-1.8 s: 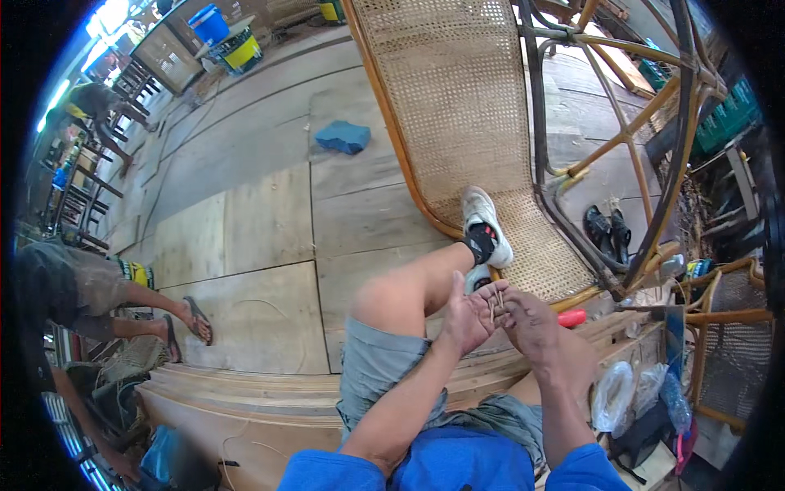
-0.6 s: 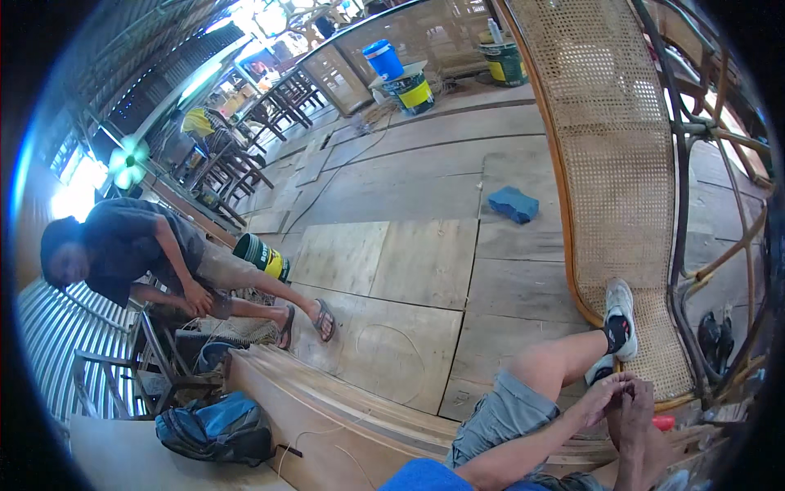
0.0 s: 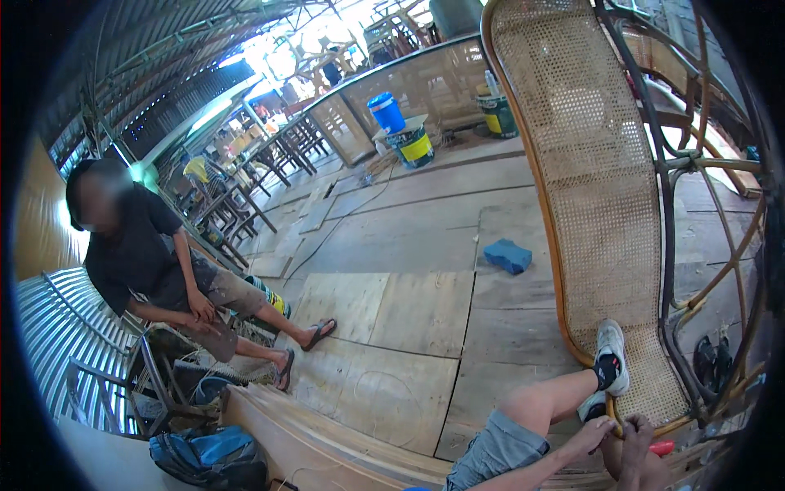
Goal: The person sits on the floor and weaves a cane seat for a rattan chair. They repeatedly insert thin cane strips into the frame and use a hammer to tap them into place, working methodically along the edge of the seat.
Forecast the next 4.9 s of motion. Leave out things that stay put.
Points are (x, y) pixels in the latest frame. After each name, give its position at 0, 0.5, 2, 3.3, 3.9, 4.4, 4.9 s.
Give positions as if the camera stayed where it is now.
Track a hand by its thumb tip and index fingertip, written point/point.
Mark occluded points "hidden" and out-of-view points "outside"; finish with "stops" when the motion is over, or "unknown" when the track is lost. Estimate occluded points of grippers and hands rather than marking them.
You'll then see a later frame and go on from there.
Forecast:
left hand: (600, 400)/(604, 404) (617, 432)/(615, 442) (613, 439)/(611, 443) (648, 432)/(651, 429) (658, 425)/(658, 426) (659, 425)/(659, 425) (658, 429)/(657, 431)
right hand: (626, 423)/(628, 421) (622, 434)/(620, 435) (621, 441)/(621, 443) (655, 443)/(657, 440) (649, 432)/(648, 429) (648, 432)/(649, 426) (649, 440)/(646, 432)

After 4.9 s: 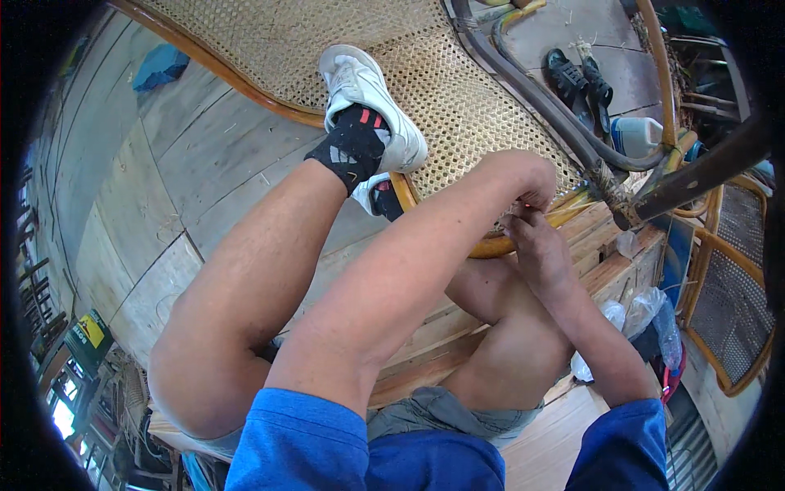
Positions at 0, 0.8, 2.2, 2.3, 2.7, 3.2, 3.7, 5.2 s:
small dark hammer: hidden hidden hidden hidden (506, 365) (514, 366) (550, 393) (554, 247)
long thin cane strip: (569, 198) hidden (573, 207) (573, 207) (577, 206) (582, 205) (587, 203) (582, 195)
left hand: (527, 210)/(526, 208) (541, 217)/(541, 209) (526, 209)/(528, 207) (527, 207)/(524, 204) (521, 208)/(515, 201) (517, 207)/(515, 196) (528, 215)/(528, 209) (528, 214)/(527, 209)
right hand: (518, 237)/(507, 224) (520, 252)/(509, 225) (573, 270)/(575, 254) (594, 329)/(593, 323) (504, 412)/(503, 413) (508, 392)/(510, 384) (566, 382)/(570, 373) (571, 275)/(582, 277)

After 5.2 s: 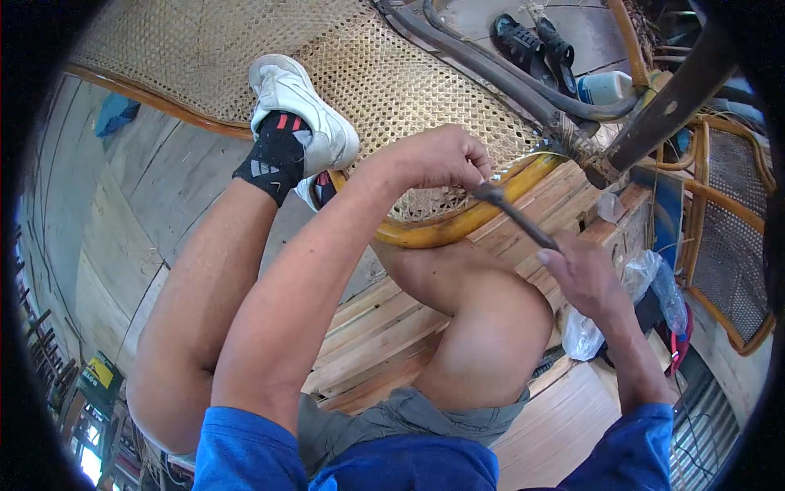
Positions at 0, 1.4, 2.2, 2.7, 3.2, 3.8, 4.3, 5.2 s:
long thin cane strip: (525, 157) (506, 174) (512, 172) (518, 171) (531, 161) stops
left hand: (481, 190)/(482, 185) (448, 195)/(450, 180) (447, 196)/(453, 185) (460, 195)/(457, 193) (347, 179)/(383, 183) (314, 189)/(433, 198) (365, 184)/(457, 213) (402, 215)/(411, 231)
right hand: (541, 252)/(557, 252) (500, 389)/(500, 381) (495, 388)/(497, 378) (495, 388)/(497, 377) (583, 352)/(581, 348) (465, 250)/(450, 216) (443, 242)/(433, 225) (498, 200)/(495, 194)

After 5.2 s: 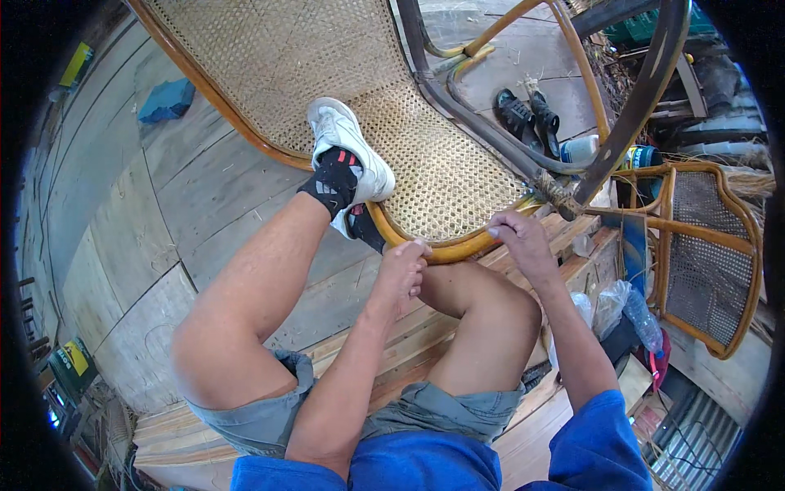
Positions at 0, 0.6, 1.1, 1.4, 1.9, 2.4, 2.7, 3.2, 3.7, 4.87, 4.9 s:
left hand: (422, 241)/(428, 254) (421, 243)/(425, 256) (424, 241)/(428, 256) (423, 244)/(427, 259) (419, 240)/(419, 245) (464, 233)/(460, 226) (456, 232)/(452, 229) stops
right hand: (494, 232)/(492, 228) (485, 229)/(481, 226) (481, 229)/(476, 226) (486, 226)/(481, 223) (482, 227)/(477, 220) (499, 223)/(496, 218) (495, 220)/(492, 216) (489, 222)/(489, 215) (481, 225)/(477, 214) (479, 218)/(480, 212) (478, 218)/(480, 211)

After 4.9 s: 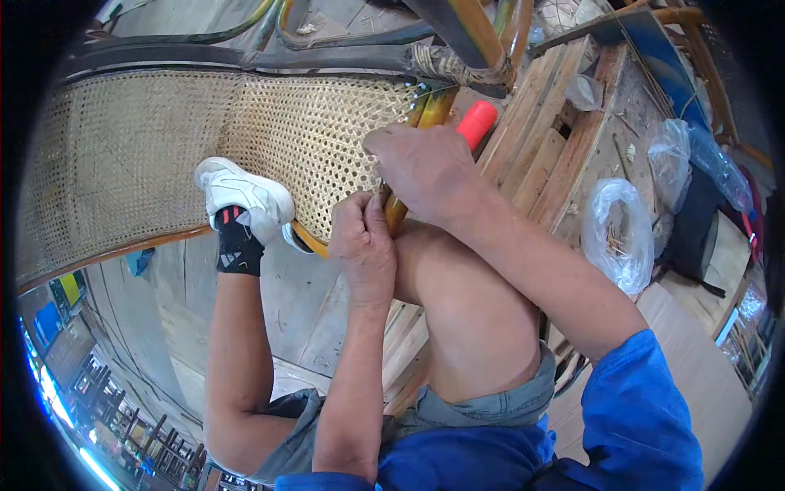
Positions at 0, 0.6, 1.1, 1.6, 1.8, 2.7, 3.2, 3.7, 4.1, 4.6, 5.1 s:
left hand: (374, 200)/(370, 200) (375, 199)/(372, 197) (329, 229)/(343, 219) (338, 221)/(347, 213) (339, 219)/(347, 211) (340, 215)/(345, 207) (343, 215)/(346, 207) (340, 215)/(343, 207) (341, 217)/(344, 209) (332, 218)/(343, 211) (332, 218)/(349, 225)
right hand: (387, 167)/(386, 155) (393, 165)/(392, 152) (399, 184)/(387, 181) (393, 180)/(394, 173) (396, 179)/(395, 172) (392, 176)/(395, 168) (402, 180)/(393, 172) (410, 180)/(395, 175) (405, 181)/(402, 174) (611, 283)/(611, 280) (552, 339)/(553, 327)

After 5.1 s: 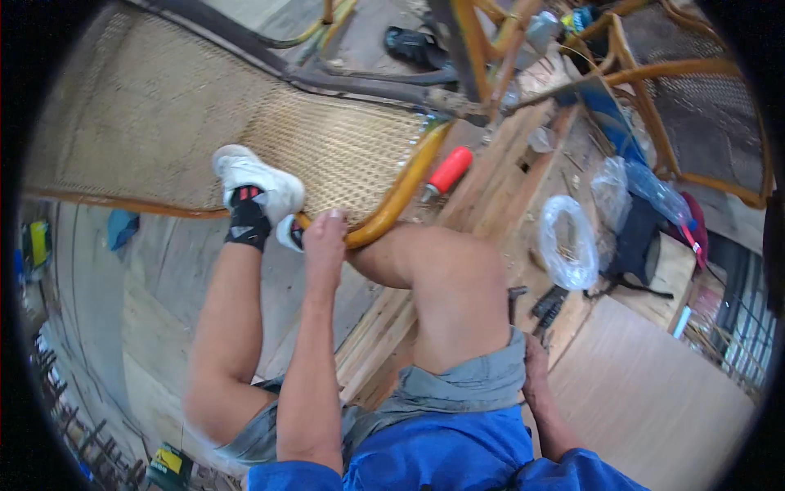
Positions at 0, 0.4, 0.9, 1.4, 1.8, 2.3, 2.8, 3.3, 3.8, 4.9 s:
small dark hammer: (513, 309) (504, 281) (481, 219) (429, 198) (431, 199) (433, 195) (535, 327) hidden hidden hidden
long thin cane strip: hidden (424, 141) (422, 142) (422, 140) (419, 139) (418, 137) (419, 103) stops
left hand: (335, 214)/(346, 225) (397, 164)/(391, 165) (403, 185)/(401, 179) (404, 180)/(404, 179) (403, 179)/(403, 178) (403, 174)/(401, 174) (321, 151)/(324, 165) (324, 227)/(372, 211) (316, 234)/(381, 211) (386, 236)/(402, 248)
right hand: (513, 347)/(513, 337) (530, 344)/(529, 340) (506, 242)/(513, 239) (451, 213)/(471, 208) (452, 217)/(473, 209) (452, 213)/(477, 211) (533, 317)/(531, 322) (545, 274)/(542, 265) (403, 252)/(398, 234) (407, 177)/(403, 175)

